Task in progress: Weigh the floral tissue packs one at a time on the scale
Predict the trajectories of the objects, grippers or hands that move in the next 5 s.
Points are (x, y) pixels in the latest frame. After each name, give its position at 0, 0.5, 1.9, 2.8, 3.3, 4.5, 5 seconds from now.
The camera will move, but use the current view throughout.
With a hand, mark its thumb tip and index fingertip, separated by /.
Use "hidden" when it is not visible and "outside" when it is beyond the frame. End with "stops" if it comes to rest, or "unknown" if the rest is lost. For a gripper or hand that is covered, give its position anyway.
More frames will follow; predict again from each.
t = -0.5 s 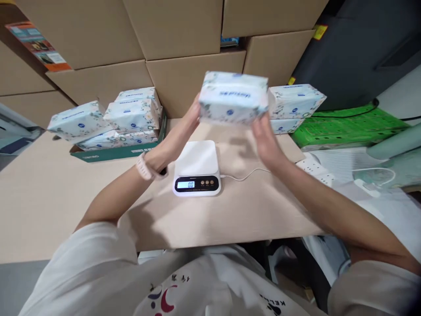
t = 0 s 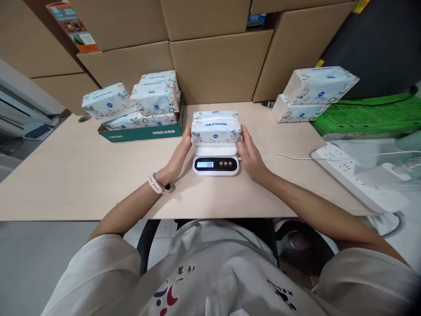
floral Manhua tissue pack: (216, 128) (216, 127) (216, 127) (216, 127) (214, 126) (151, 61) (151, 61)
left hand: (190, 134)/(193, 121) (176, 133)/(185, 128) (167, 132)/(181, 127) (171, 134)/(187, 131) (183, 128)/(197, 119) (142, 56)/(129, 24) unknown
right hand: (237, 143)/(240, 122) (245, 147)/(245, 121) (243, 146)/(241, 126) (251, 142)/(245, 125) (233, 143)/(233, 125) (328, 16)/(311, 37) (381, 51)/(330, 59)

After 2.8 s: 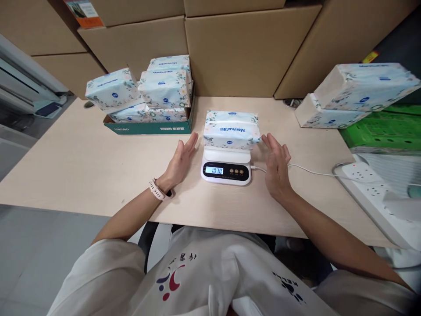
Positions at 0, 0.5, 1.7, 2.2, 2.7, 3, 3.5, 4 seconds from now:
floral Manhua tissue pack: (231, 131) (228, 129) (158, 37) stops
floral Manhua tissue pack: (366, 87) (366, 87) (366, 87) (361, 87) (260, 108) (232, 130) stops
left hand: (181, 136)/(197, 131) (195, 133)/(210, 120) (151, 38)/outside unknown
right hand: (269, 154)/(264, 132) (248, 152)/(249, 129) outside/(372, 20) outside/(386, 53) (282, 135)/(273, 119) (263, 141)/(252, 132) (278, 158)/(280, 131) (275, 165)/(275, 137)

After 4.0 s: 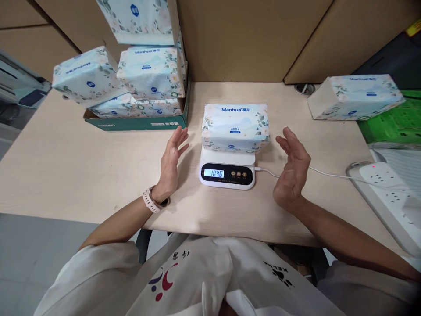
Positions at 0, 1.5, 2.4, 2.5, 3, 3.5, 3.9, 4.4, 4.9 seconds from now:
floral Manhua tissue pack: (236, 127) (236, 127) (186, 22) outside (128, 34) stops
floral Manhua tissue pack: (355, 97) (355, 97) (355, 97) (355, 97) (355, 97) (339, 98) (261, 93) (258, 87) (232, 131)
left hand: (171, 149)/(181, 127) (172, 147)/(187, 129) (151, 73)/outside (79, 15)/outside (109, 35)/(92, 16) (149, 24)/outside (241, 56)/(237, 55) (231, 67)/(254, 73) (187, 134)/(202, 123)
right hand: (286, 173)/(288, 138) (283, 171)/(287, 138) (222, 84)/outside (167, 35)/outside (182, 53)/(188, 13) (362, 74)/(353, 74) (332, 60)/(304, 77) unknown

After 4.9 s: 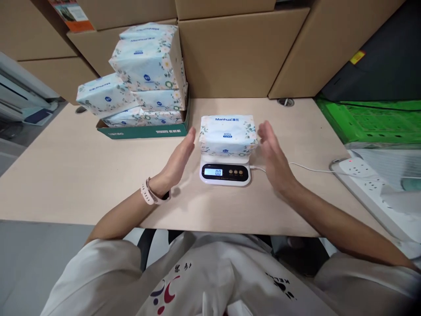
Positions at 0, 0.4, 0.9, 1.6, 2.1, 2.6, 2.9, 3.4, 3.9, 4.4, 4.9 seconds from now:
floral Manhua tissue pack: (228, 135) (228, 135) (228, 135) (228, 135) (228, 135) (228, 135) (228, 135) (228, 135) (217, 135) (137, 157) (127, 157)
left hand: (191, 134)/(202, 128) (180, 152)/(178, 131) (181, 151)/(180, 131) (180, 150)/(180, 132) (181, 150)/(181, 132) (181, 150)/(180, 130) (184, 150)/(184, 131) (187, 153)/(190, 134) unknown
right hand: (265, 152)/(270, 122) (305, 173)/(324, 132) (310, 176)/(321, 131) (268, 161)/(279, 129) (272, 161)/(282, 127) (274, 158)/(281, 127) (270, 157)/(264, 134) (269, 154)/(267, 131) (231, 153)/(241, 121) (139, 171)/(153, 147) (98, 127)/(114, 129)

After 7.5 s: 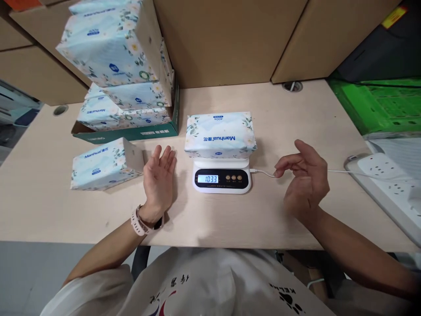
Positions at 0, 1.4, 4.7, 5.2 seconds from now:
floral Manhua tissue pack: (220, 135) (220, 135) (344, 91) (341, 94)
left hand: (149, 154)/(163, 147) (151, 152)/(166, 147) (303, 99)/(305, 69) (89, 158)/(84, 158)
right hand: (295, 176)/(299, 143) (321, 179)/(280, 149) (312, 120)/(337, 94) (198, 144)/(192, 136)

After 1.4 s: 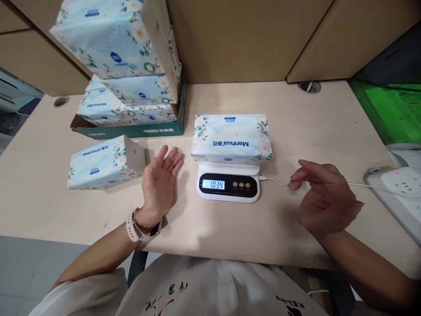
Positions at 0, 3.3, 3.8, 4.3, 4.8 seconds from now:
floral Manhua tissue pack: (232, 139) (373, 95) (370, 99) stops
floral Manhua tissue pack: (105, 163) (105, 163) (112, 161) (95, 173) (227, 151)
left hand: (154, 154)/(170, 149) (343, 105)/(345, 68) (88, 156)/(83, 155) (68, 181)/(92, 161) (201, 157)/(215, 135)
right hand: (349, 200)/(300, 160) (330, 126)/(363, 99) (208, 151)/(199, 139) (127, 173)/(141, 137) (274, 147)/(249, 136)

